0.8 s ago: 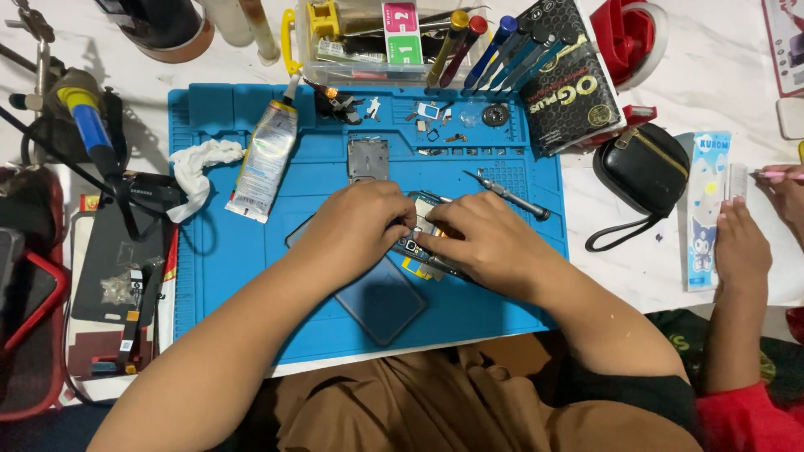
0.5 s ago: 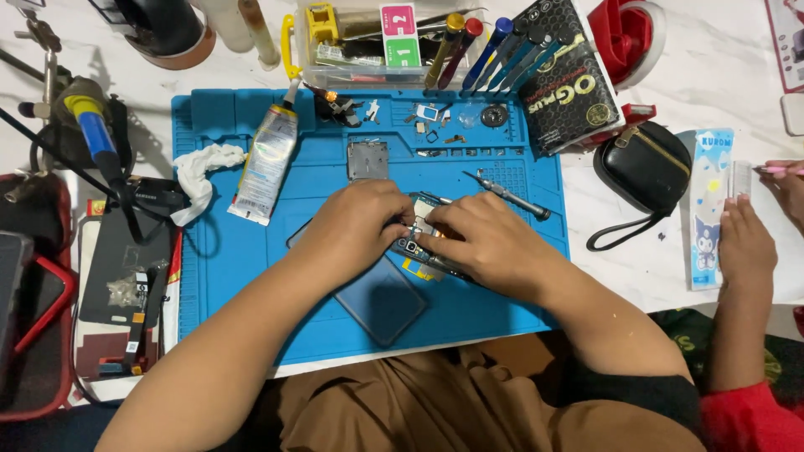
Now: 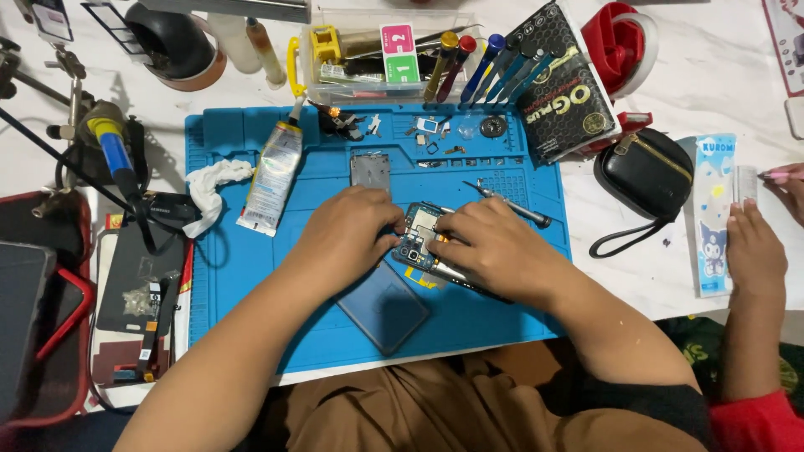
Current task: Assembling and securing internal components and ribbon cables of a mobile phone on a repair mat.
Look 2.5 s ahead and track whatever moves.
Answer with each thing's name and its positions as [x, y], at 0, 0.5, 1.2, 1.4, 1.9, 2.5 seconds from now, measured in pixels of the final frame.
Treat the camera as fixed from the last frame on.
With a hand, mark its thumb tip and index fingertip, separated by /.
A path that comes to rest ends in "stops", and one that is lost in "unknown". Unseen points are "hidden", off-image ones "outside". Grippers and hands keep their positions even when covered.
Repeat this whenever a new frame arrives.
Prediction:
left hand: [394, 239]/[395, 229] [395, 241]/[400, 224] [389, 231]/[400, 235] [392, 229]/[400, 230] [397, 215]/[401, 208] [395, 214]/[394, 213]
right hand: [443, 243]/[438, 248] [441, 241]/[437, 244] [449, 232]/[441, 235] [455, 228]/[447, 231] [476, 203]/[463, 191] outside

